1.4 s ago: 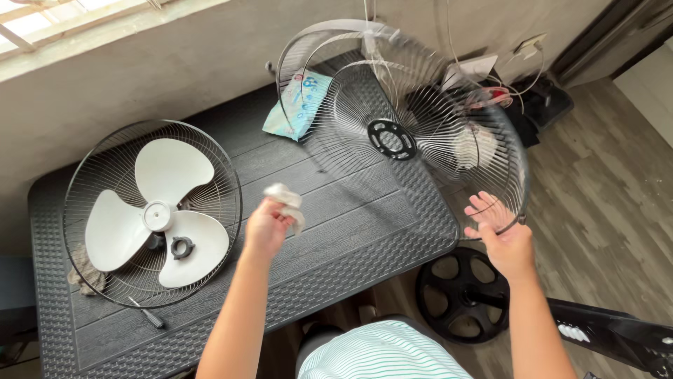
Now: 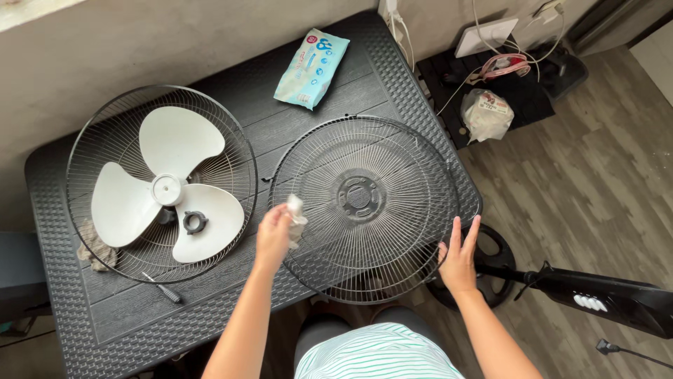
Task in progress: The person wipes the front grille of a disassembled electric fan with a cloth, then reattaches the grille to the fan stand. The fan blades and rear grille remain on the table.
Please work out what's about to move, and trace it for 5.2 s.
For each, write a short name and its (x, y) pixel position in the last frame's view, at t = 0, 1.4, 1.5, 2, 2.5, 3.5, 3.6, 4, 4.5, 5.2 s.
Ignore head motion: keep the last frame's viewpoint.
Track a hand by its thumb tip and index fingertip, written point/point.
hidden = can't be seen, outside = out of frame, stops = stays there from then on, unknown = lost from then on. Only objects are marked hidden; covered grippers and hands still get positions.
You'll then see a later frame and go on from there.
white wipe cloth: (296, 220) (371, 210) (391, 213) (366, 212) (402, 229) (402, 219) (403, 221) (402, 220) (379, 213) (429, 219)
left hand: (288, 216)/(291, 206) (372, 215)/(371, 209) (387, 219)/(390, 216) (360, 208)/(359, 203) (391, 226)/(391, 222) (354, 236)/(353, 226) (373, 233)/(375, 220) (403, 217)/(381, 217) (342, 218)/(330, 200) (345, 226)/(326, 202)
right hand: (442, 243)/(458, 217) (393, 276)/(428, 215) (395, 274)/(428, 216) (394, 271)/(437, 214) (426, 227)/(413, 230) (414, 233)/(414, 227) (421, 227)/(425, 221) (419, 237)/(430, 220) (359, 222)/(362, 194) (431, 211)/(444, 194)

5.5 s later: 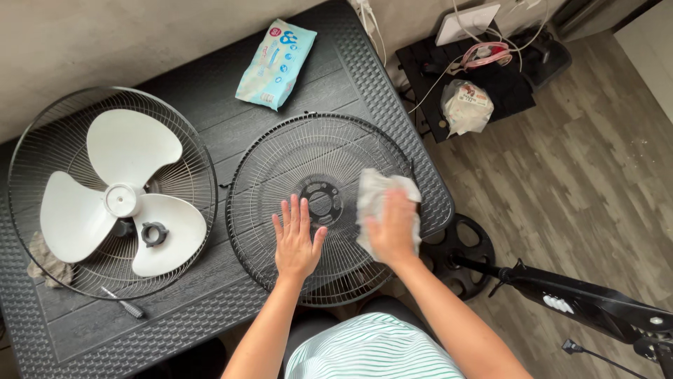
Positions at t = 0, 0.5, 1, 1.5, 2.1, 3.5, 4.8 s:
white wipe cloth: (386, 211) (381, 206) (349, 199) (354, 179) (366, 193) (358, 146) (350, 170)
right hand: (371, 218)/(392, 189) (374, 208)/(386, 182) (345, 214)/(337, 194) (352, 180)/(355, 153) (352, 199)/(366, 170) (352, 137)/(362, 111) (338, 192)/(337, 164)

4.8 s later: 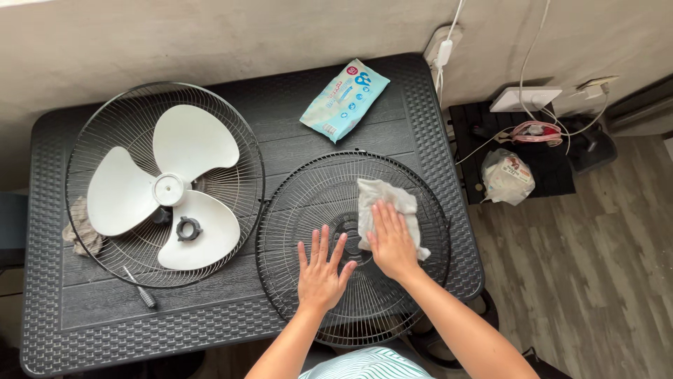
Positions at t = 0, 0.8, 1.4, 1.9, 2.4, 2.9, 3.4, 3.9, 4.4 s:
white wipe cloth: (389, 216) (392, 199) (368, 186) (361, 173) (346, 176) (346, 171) (354, 207) (345, 170) (351, 170)
right hand: (371, 233)/(378, 206) (380, 217)/(379, 191) (356, 193)/(357, 167) (349, 196)/(347, 170) (330, 192)/(327, 163) (330, 186)/(327, 160) (344, 236)/(336, 208) (325, 173)/(326, 148) (334, 180)/(331, 156)

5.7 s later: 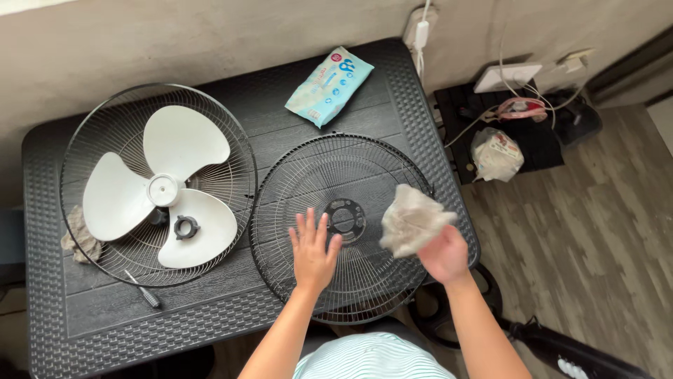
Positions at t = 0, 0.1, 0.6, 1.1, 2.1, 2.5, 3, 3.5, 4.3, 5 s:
black wire fan grille with ring hub: (344, 222) (345, 222) (345, 222) (345, 222) (344, 215) (344, 216) (343, 216) (362, 217) stops
white wipe cloth: (413, 221) (417, 230) (334, 272) (353, 269) (385, 251) (401, 265) (383, 245) (348, 219) (362, 256) (363, 259)
left hand: (339, 236)/(323, 213) (333, 231)/(323, 211) (323, 256)/(328, 243) (368, 288)/(364, 263) (394, 270)/(410, 249) (404, 297)/(418, 277) (396, 251)/(397, 225) (334, 196)/(346, 200) (382, 252)/(378, 222) (383, 258)/(385, 228)
right hand: (441, 217)/(414, 212) (459, 227)/(421, 214) (374, 276)/(369, 259) (411, 304)/(413, 300) (393, 295)/(384, 292) (392, 298)/(384, 294) (397, 290)/(389, 287) (441, 281)/(442, 279) (384, 300)/(378, 300) (388, 298)/(384, 301)

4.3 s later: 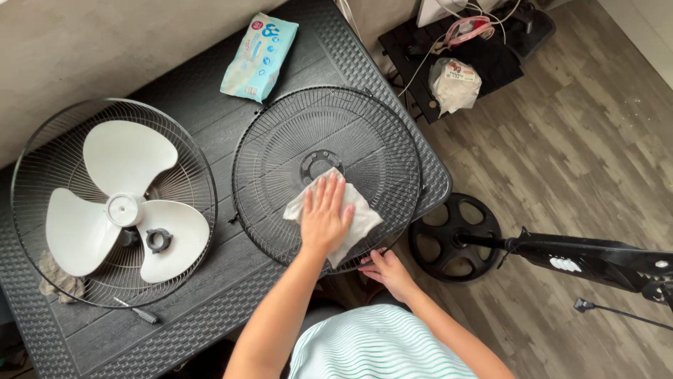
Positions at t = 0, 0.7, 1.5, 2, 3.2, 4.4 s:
black wire fan grille with ring hub: (325, 175) (326, 177) (320, 175) (318, 179) (332, 163) (327, 165)
white wipe cloth: (333, 216) (335, 218) (330, 226) (340, 229) (344, 200) (335, 243)
left hand: (352, 206)/(340, 178) (355, 211)/(349, 182) (351, 229)/(345, 203) (357, 236)/(354, 212) (364, 208)/(357, 182) (349, 264)/(357, 240)

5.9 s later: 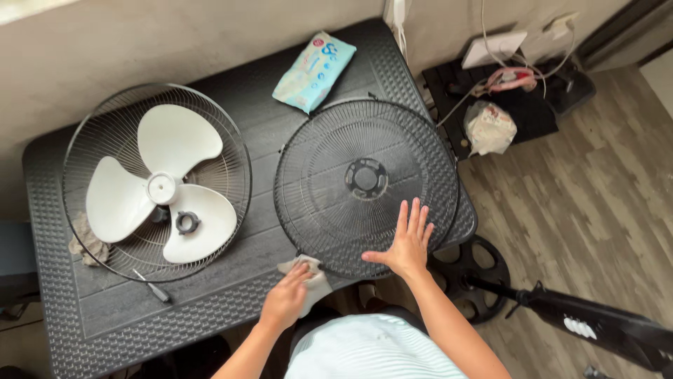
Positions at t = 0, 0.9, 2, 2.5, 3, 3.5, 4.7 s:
white wipe cloth: (307, 281) (315, 200) (314, 182) (291, 178) (346, 186) (319, 124) (356, 172)
left hand: (303, 284)/(311, 272) (317, 199)/(302, 181) (330, 183)/(315, 162) (293, 169)/(280, 159) (358, 197)/(360, 177) (341, 127)/(337, 108) (381, 165)/(382, 162)

